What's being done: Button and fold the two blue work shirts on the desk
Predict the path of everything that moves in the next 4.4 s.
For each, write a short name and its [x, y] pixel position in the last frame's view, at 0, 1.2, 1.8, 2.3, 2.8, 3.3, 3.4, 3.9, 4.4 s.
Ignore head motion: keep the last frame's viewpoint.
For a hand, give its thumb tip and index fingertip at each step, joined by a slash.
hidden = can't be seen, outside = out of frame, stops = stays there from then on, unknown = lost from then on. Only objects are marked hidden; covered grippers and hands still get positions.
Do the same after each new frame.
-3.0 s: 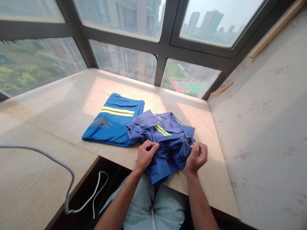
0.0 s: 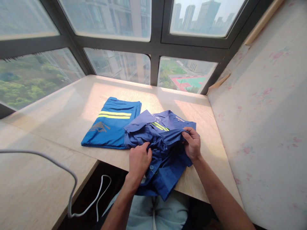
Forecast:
purplish-blue work shirt: [161, 146] [164, 148] [164, 149] stops
left hand: [150, 148]/[151, 144] [160, 139]/[163, 140] [160, 141]/[161, 142] [161, 143]/[164, 143] stops
right hand: [183, 132]/[182, 131] [166, 142]/[164, 138] [168, 139]/[166, 142] [167, 142]/[167, 144] [167, 143]/[166, 144] [166, 141]/[164, 142] [166, 140]/[164, 141] [165, 142]/[163, 142] [165, 145]/[163, 144]

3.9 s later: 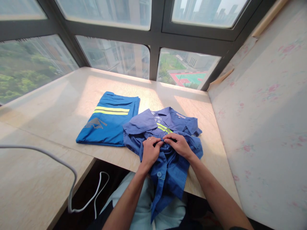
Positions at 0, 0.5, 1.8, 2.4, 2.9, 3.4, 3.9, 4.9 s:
left hand: [162, 142]/[164, 141] [160, 142]/[164, 142] [162, 139]/[159, 139] [163, 130]/[166, 129] [165, 135]/[167, 132] [164, 135]/[165, 138] [165, 134]/[168, 134] [167, 137]/[167, 142]
right hand: [165, 139]/[163, 139] [164, 143]/[163, 142] [185, 137]/[186, 135] [189, 139]/[190, 134] [185, 133]/[181, 133] [165, 140]/[163, 136] [172, 133]/[170, 134] [169, 133]/[168, 135]

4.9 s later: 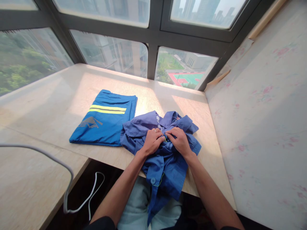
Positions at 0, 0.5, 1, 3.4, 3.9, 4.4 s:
purplish-blue work shirt: [163, 151] [163, 147] [164, 143] hidden [33, 115] [33, 115]
left hand: [164, 137]/[164, 142] [138, 126]/[142, 127] unknown
right hand: [166, 133]/[165, 135] [186, 127]/[186, 130] [205, 123]/[205, 128] [182, 129]/[182, 128] [179, 130]/[179, 130] [179, 130]/[177, 129]

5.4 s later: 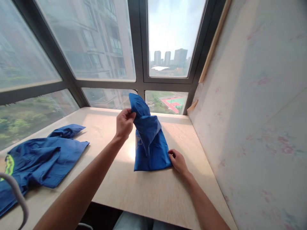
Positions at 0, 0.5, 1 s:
bright blue work shirt: [150, 139] [148, 154] [148, 152]
left hand: [133, 114]/[132, 114] [117, 154]/[111, 151] [157, 168]/[157, 152]

